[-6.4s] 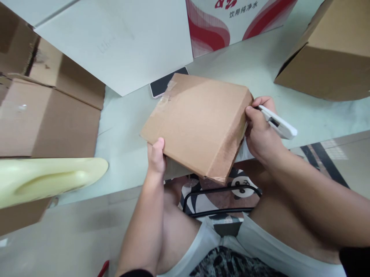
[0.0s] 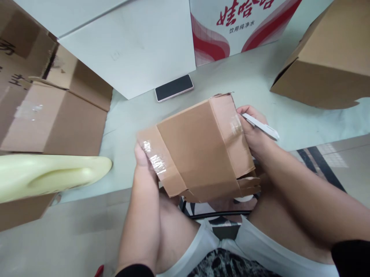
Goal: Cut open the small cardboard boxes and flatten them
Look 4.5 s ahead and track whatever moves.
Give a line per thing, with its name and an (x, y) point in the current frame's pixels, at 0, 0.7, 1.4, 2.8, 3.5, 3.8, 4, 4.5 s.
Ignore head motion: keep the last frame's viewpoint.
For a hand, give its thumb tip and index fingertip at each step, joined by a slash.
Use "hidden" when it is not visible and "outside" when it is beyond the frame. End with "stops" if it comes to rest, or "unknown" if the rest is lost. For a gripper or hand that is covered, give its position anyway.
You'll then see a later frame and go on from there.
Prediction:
small brown cardboard box with clear tape: (198, 150) (201, 152) (200, 156) (206, 156) (197, 152) (200, 141) (202, 136) (179, 119)
white utility knife: (260, 126) (266, 130) (259, 129) (264, 132) (244, 130) (255, 124) (258, 122) (246, 129)
right hand: (229, 113)/(236, 117) (233, 111)/(236, 122) (230, 115)/(234, 124) (231, 116)/(239, 126) (216, 127)/(221, 128) (225, 120)/(233, 122) (229, 116)/(238, 119) (218, 127)/(224, 130)

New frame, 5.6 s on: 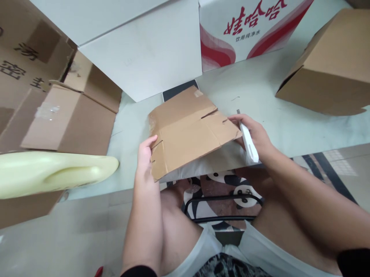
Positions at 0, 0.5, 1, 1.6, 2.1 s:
small brown cardboard box with clear tape: (190, 132) (206, 137) (220, 137) (145, 84) (187, 105)
white utility knife: (248, 141) (259, 138) (281, 153) (268, 134) (255, 147)
right hand: (225, 133)/(224, 122) (237, 127)/(238, 126) (260, 111)/(245, 100) (240, 121)/(226, 116) (220, 134)/(224, 140)

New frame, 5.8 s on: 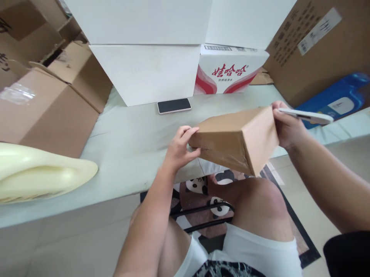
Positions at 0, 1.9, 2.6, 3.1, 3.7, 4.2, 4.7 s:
small brown cardboard box with torn flap: (237, 140) (236, 123) (216, 123) (198, 121) (203, 120) (205, 139) (193, 143)
white utility knife: (305, 116) (285, 156) (283, 152) (240, 137) (240, 139) (257, 141) (228, 143)
left hand: (197, 148)/(199, 129) (203, 143)/(200, 128) (187, 131)/(187, 130) (172, 133)/(165, 130) (171, 134)/(166, 145) (172, 135)/(166, 129) (157, 124)/(166, 129)
right hand: (266, 112)/(277, 112) (252, 140)/(260, 129) (269, 138)/(258, 137) (230, 128)/(228, 135) (225, 134)/(236, 131) (239, 133)/(244, 131) (215, 143)/(223, 136)

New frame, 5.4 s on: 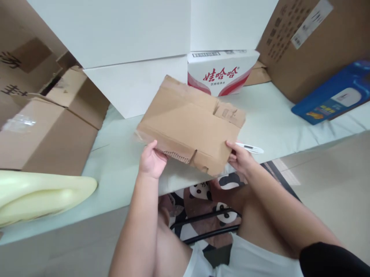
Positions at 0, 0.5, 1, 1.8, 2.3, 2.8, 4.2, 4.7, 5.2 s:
small brown cardboard box with torn flap: (190, 125) (225, 99) (258, 74) stops
small brown cardboard box with taped seam: (45, 138) (45, 138) (45, 138) (36, 144) (21, 120) (190, 181) (190, 167) (174, 167) (193, 145)
white utility knife: (249, 148) hidden hidden (19, 145) outside (225, 184) (234, 157) (230, 150) (227, 144)
left hand: (157, 140)/(157, 135) (164, 142)/(171, 141) (160, 141)/(166, 142) (137, 157)/(140, 162) (133, 160)/(136, 164) (115, 147)/(130, 142) (160, 145)/(169, 138) unknown

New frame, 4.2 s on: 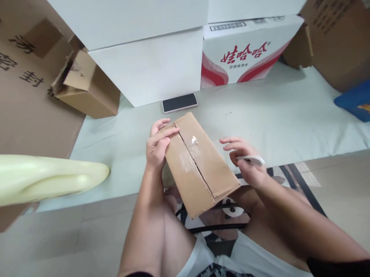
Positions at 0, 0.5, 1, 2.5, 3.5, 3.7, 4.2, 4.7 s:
small brown cardboard box with taped seam: (198, 163) (180, 164) (202, 139) (216, 152) (214, 153) (209, 151) (196, 135) (202, 136)
white utility knife: (251, 159) (247, 149) (243, 141) (266, 148) (284, 155) (286, 140) (250, 142) (244, 144)
right hand: (234, 161)/(220, 152) (210, 179)/(199, 150) (228, 139)/(231, 148) (215, 143)/(224, 140) (238, 139)/(240, 138) (258, 120)/(264, 117) (228, 126)/(230, 127) (226, 131)/(226, 131)

